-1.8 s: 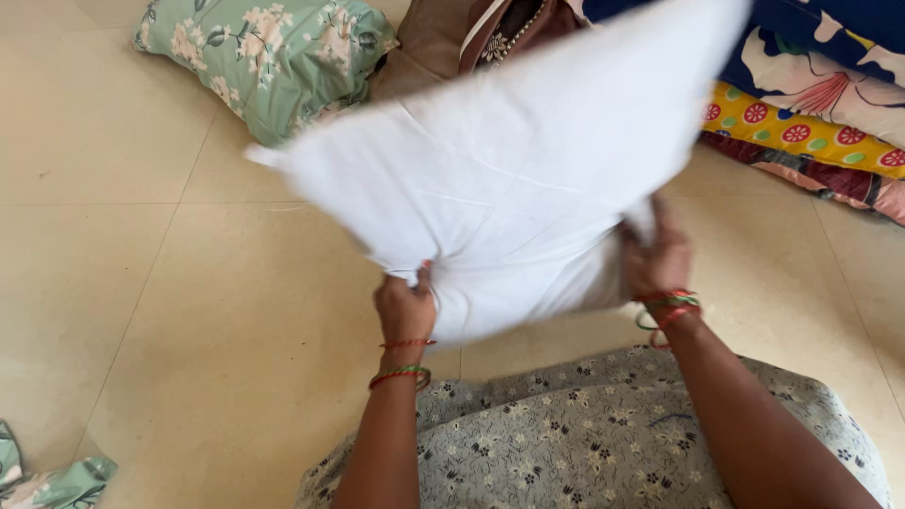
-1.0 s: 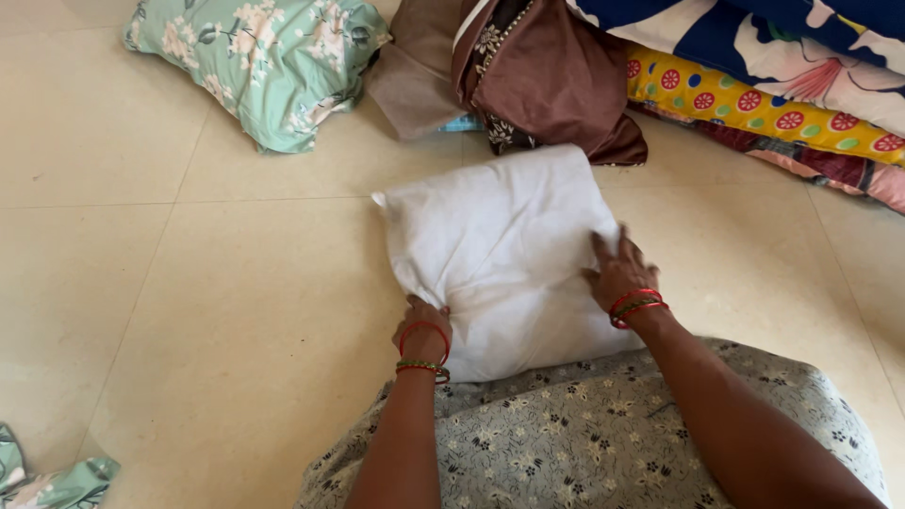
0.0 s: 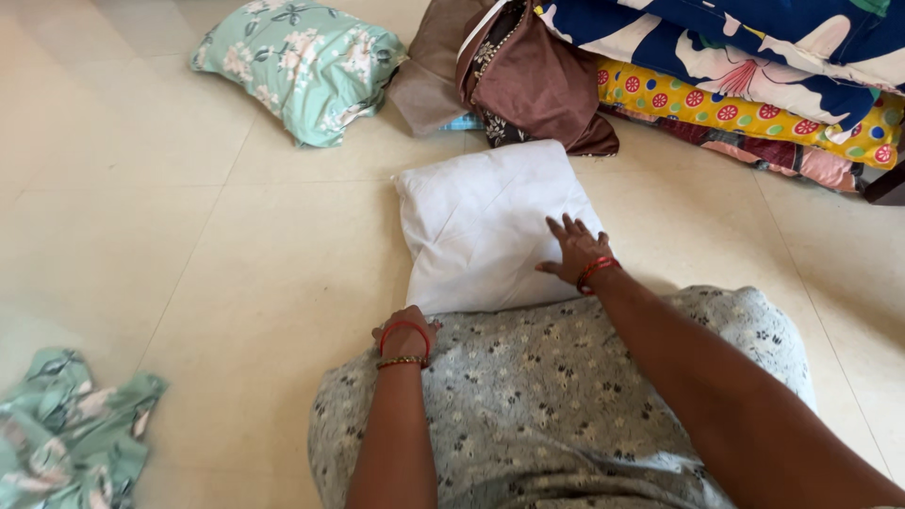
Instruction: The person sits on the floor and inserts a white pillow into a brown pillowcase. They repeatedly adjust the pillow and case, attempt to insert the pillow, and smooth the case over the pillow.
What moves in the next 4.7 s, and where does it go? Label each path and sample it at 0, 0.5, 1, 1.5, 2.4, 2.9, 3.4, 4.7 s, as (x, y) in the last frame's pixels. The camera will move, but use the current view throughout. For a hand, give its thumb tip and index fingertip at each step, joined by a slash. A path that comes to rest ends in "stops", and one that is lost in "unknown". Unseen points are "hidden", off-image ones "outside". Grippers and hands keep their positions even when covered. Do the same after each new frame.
brown zippered pillowcase: (534, 82) (534, 82) (534, 82) (534, 82) (534, 82) (517, 81) (506, 71) hidden
left hand: (439, 325)/(418, 326) (480, 304)/(455, 293) (484, 247)/(463, 228) (472, 260)/(435, 236) (469, 249)/(433, 216) (465, 248)/(439, 218) (439, 201)/(421, 209) (345, 218)/(318, 218)
right hand: (537, 270)/(551, 218) (583, 246)/(584, 199) (541, 248)/(536, 210) (522, 236)/(536, 202) (550, 214)/(562, 182) (486, 139)/(489, 104) (609, 6)/outside unknown

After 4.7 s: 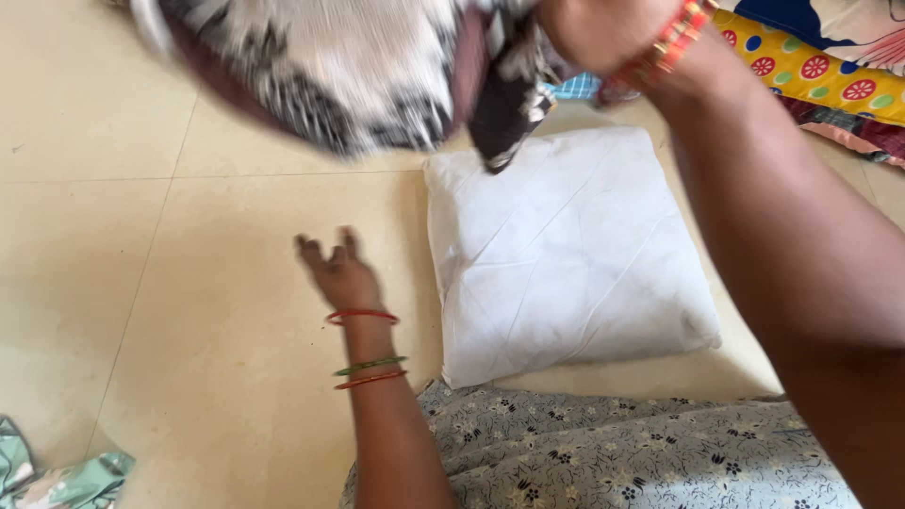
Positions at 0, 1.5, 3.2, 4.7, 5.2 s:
white square pillow: (566, 254) (566, 254) (566, 254) (585, 220) (704, 113)
brown zippered pillowcase: hidden (457, 207) (396, 197) (386, 187) (386, 187)
left hand: (337, 239)/(294, 233) (443, 287)/(396, 281) (389, 264)/(346, 250) (538, 299)/(516, 243) (497, 274)/(456, 252)

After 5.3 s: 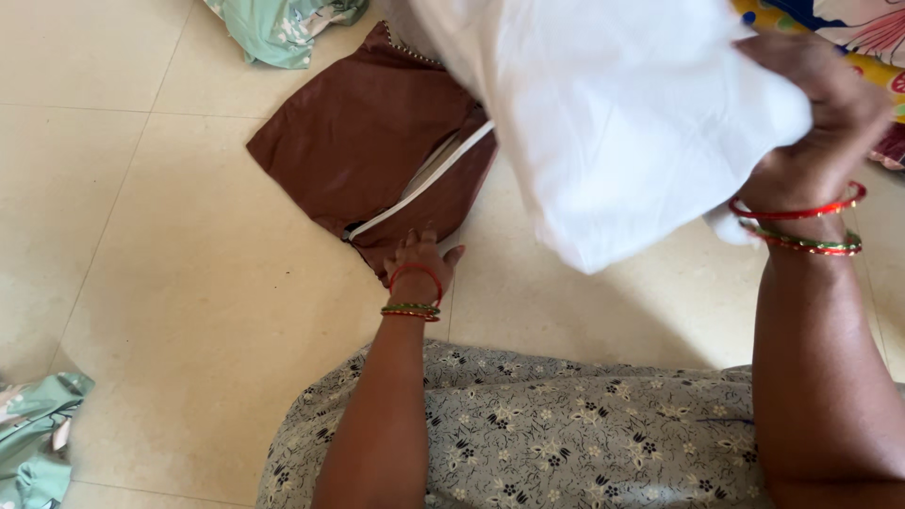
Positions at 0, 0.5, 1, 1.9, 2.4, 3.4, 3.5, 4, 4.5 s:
white square pillow: (622, 92) (533, 213) (531, 207) (532, 223) (541, 230) (535, 232) (536, 234) (500, 179) (497, 182)
left hand: (458, 250)/(428, 233) (415, 247)/(393, 233) (491, 222)/(433, 160) (498, 277)/(423, 206) (497, 273)/(425, 205) (486, 258)/(416, 215) (469, 247)/(420, 214) (470, 212)/(451, 168) (476, 236)/(453, 201)
right hand: (713, 106)/(719, 75) (585, 253)/(550, 231) (507, 155)/(524, 93) (568, 124)/(584, 106) (490, 225)/(477, 192) (620, 173)/(660, 159) (632, 164)/(661, 163) (519, 209)/(519, 166) (579, 208)/(601, 171)

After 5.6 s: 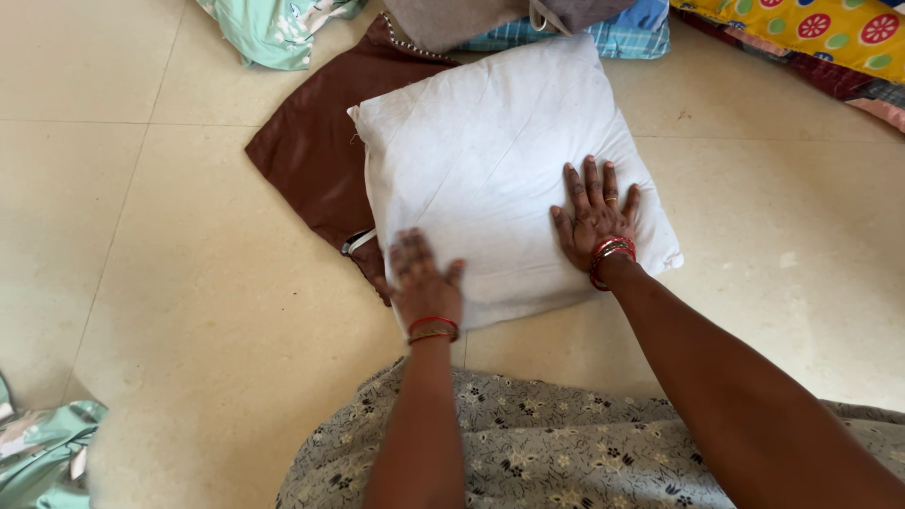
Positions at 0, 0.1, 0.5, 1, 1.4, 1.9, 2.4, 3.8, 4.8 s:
white square pillow: (506, 181) (506, 181) (507, 187) (525, 139) (563, 66) (537, 168) (528, 178) (535, 212) (540, 249)
left hand: (459, 258)/(416, 233) (430, 260)/(385, 244) (430, 260)/(404, 269) (407, 194)/(405, 194) (417, 193)/(390, 176) (487, 225)/(462, 188) (493, 252)/(471, 214) (480, 217)/(472, 222) (479, 228)/(433, 195)
right hand: (555, 208)/(572, 164) (555, 208)/(572, 163) (544, 237)/(558, 183) (563, 185)/(546, 131) (715, 94)/(705, 78) (532, 217)/(533, 167) (560, 216)/(566, 170) (589, 202)/(604, 160) (461, 208)/(453, 166)

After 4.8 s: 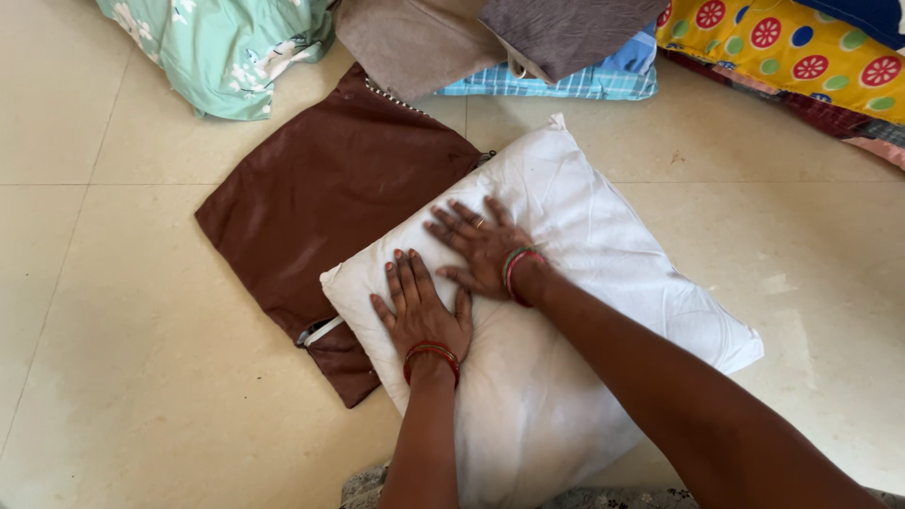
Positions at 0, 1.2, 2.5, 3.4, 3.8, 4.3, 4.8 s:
white square pillow: (534, 311) (540, 315) (541, 282) (532, 278) (540, 280) stops
left hand: (464, 292)/(411, 257) (454, 298)/(374, 261) (442, 278)/(408, 239) (442, 264)/(403, 227) (439, 265)/(403, 229) (441, 261)/(402, 227) (570, 299)/(539, 251)
right hand: (443, 272)/(432, 223) (458, 277)/(440, 240) (451, 252)/(443, 203) (585, 224)/(604, 174) (489, 313)/(485, 261) (577, 279)/(602, 224) (574, 272)/(599, 221)

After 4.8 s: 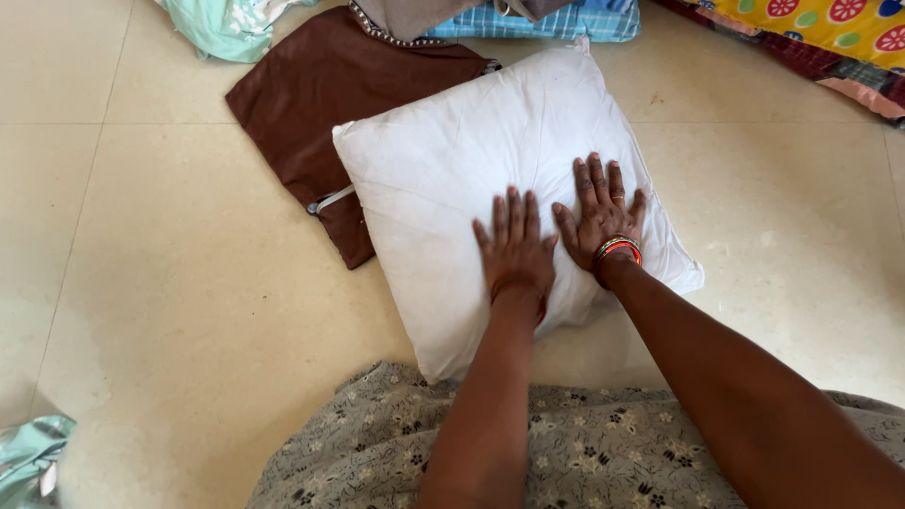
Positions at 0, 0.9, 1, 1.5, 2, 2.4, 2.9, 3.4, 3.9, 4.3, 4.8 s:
white square pillow: (506, 209) (506, 209) (506, 209) (506, 209) (506, 209) (506, 209) (506, 209) (506, 209) (526, 201) (523, 199) (514, 205)
left hand: (551, 232)/(523, 186) (475, 277)/(428, 247) (474, 276)/(428, 245) (472, 275)/(427, 242) (483, 248)/(438, 214) (561, 274)/(523, 225) (493, 284)/(422, 250) (434, 308)/(399, 268) (441, 268)/(414, 268) (423, 252)/(415, 271) (429, 252)/(398, 262)
right hand: (556, 206)/(581, 158) (547, 212)/(565, 166) (514, 238)/(519, 194) (572, 245)/(593, 194) (591, 230)/(622, 188) (589, 228)/(622, 185) (589, 224)/(620, 182) (592, 226)/(618, 182) (513, 249)/(508, 198) (460, 248)/(453, 193) (454, 306)/(434, 259)

